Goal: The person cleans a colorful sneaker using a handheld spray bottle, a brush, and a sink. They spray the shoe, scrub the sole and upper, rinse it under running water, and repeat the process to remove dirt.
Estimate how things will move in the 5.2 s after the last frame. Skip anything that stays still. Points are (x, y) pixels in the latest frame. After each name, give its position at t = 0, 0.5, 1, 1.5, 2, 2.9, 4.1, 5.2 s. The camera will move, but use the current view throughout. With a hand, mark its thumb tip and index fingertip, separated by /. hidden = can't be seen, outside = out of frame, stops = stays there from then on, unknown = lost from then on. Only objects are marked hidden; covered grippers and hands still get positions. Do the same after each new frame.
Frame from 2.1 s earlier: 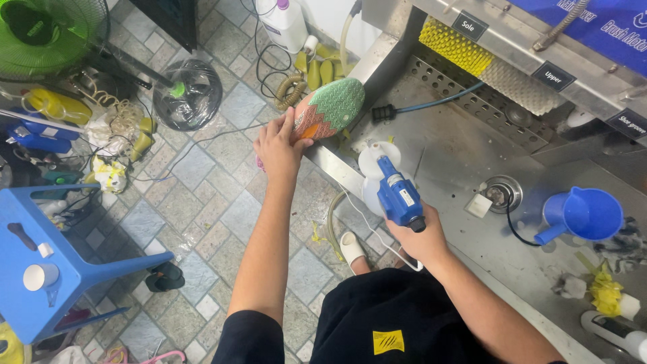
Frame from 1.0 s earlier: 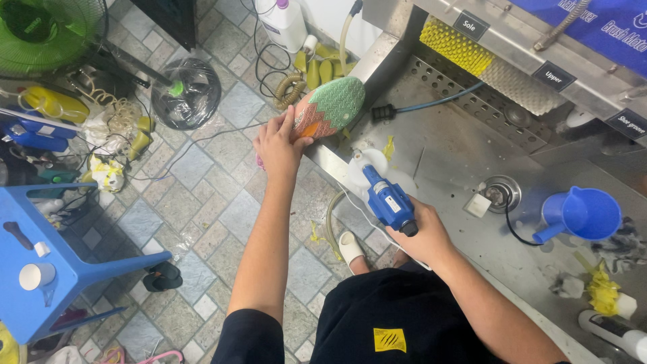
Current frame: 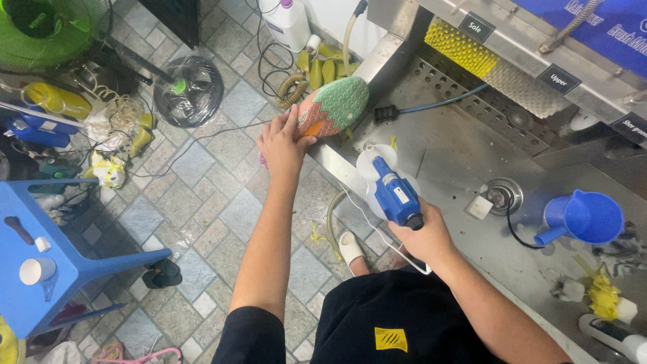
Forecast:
blue corded spray gun with white bottle: (391, 189) (389, 190) (396, 191) (404, 186) (404, 186) (400, 188) (389, 194) (393, 196)

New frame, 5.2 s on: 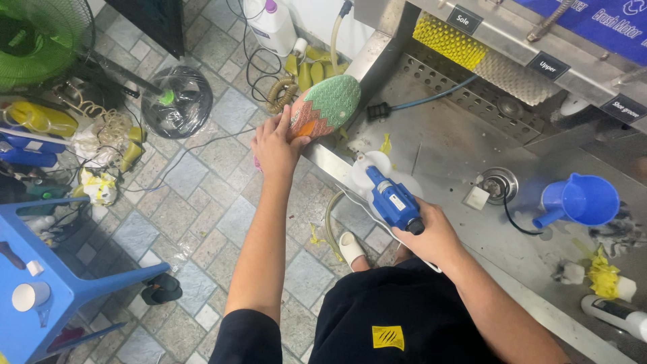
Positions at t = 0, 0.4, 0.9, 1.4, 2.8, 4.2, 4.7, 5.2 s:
green, orange and pink sneaker: (317, 111) (318, 111) (317, 110) (318, 111) (265, 132) (301, 75) (355, 55) (390, 69)
blue corded spray gun with white bottle: (388, 195) (387, 195) (389, 195) (394, 194) (459, 195) hidden hidden hidden
left hand: (310, 144)/(287, 107) (310, 142)/(287, 105) (308, 140)/(287, 106) (307, 140)/(286, 107) (276, 166)/(249, 143) (297, 97)/(305, 66) (346, 91)/(344, 48) (363, 96)/(360, 42)
right hand: (394, 230)/(397, 203) (389, 228)/(392, 203) (394, 229)/(398, 203) (397, 229)/(399, 215) (438, 219)/(446, 206) unknown

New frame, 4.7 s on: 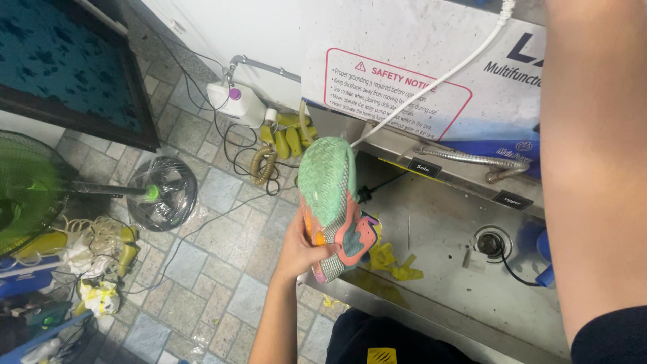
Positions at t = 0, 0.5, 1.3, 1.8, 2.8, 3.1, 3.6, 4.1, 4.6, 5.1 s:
green, orange and pink sneaker: (334, 205) (373, 216) outside outside outside outside outside outside outside outside
left hand: (335, 249)/(322, 197) (353, 248)/(336, 199) outside outside outside outside outside outside outside outside

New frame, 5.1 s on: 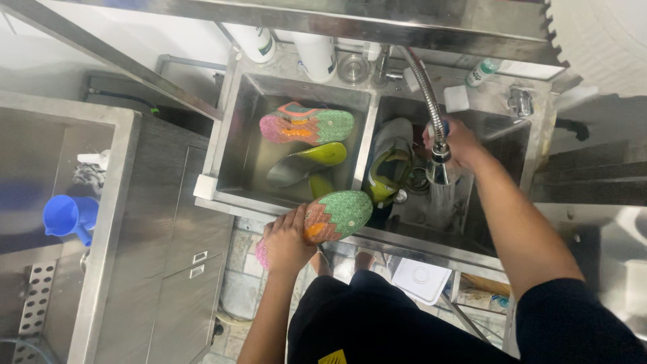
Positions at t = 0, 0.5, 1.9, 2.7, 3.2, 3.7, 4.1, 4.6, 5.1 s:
green, orange and pink sneaker: (322, 222) (321, 229) outside outside outside outside outside outside outside
blue scrub brush with white bristles: (441, 131) (435, 108) (163, 357) outside outside outside outside outside outside
chrome faucet handle: (395, 76) (405, 85) hidden hidden hidden hidden hidden hidden hidden
left hand: (309, 245)/(303, 205) (309, 254)/(300, 212) outside outside outside outside outside outside outside
right hand: (427, 146)/(425, 134) (427, 92)/(425, 76) outside/(157, 351) outside outside outside outside outside outside

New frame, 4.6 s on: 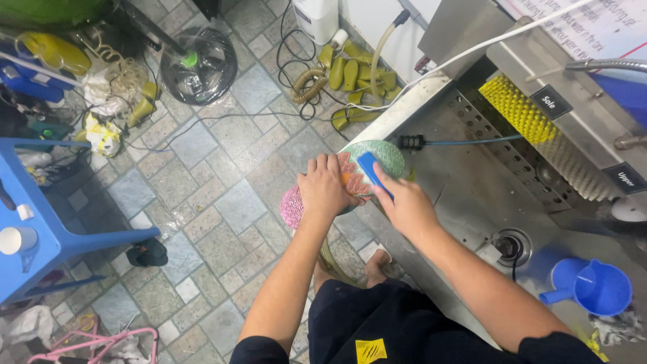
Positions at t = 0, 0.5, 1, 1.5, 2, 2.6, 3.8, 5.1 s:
blue scrub brush with white bristles: (373, 173) (382, 176) (394, 174) (408, 167) (394, 178) (363, 160) (373, 162) (403, 146)
right hand: (373, 189)/(373, 164) (380, 187)/(385, 163) (389, 183)/(398, 164) (404, 177)/(415, 161) (393, 190)/(400, 170) (363, 175)/(367, 153) (374, 185)/(377, 162) (399, 163)/(406, 146)

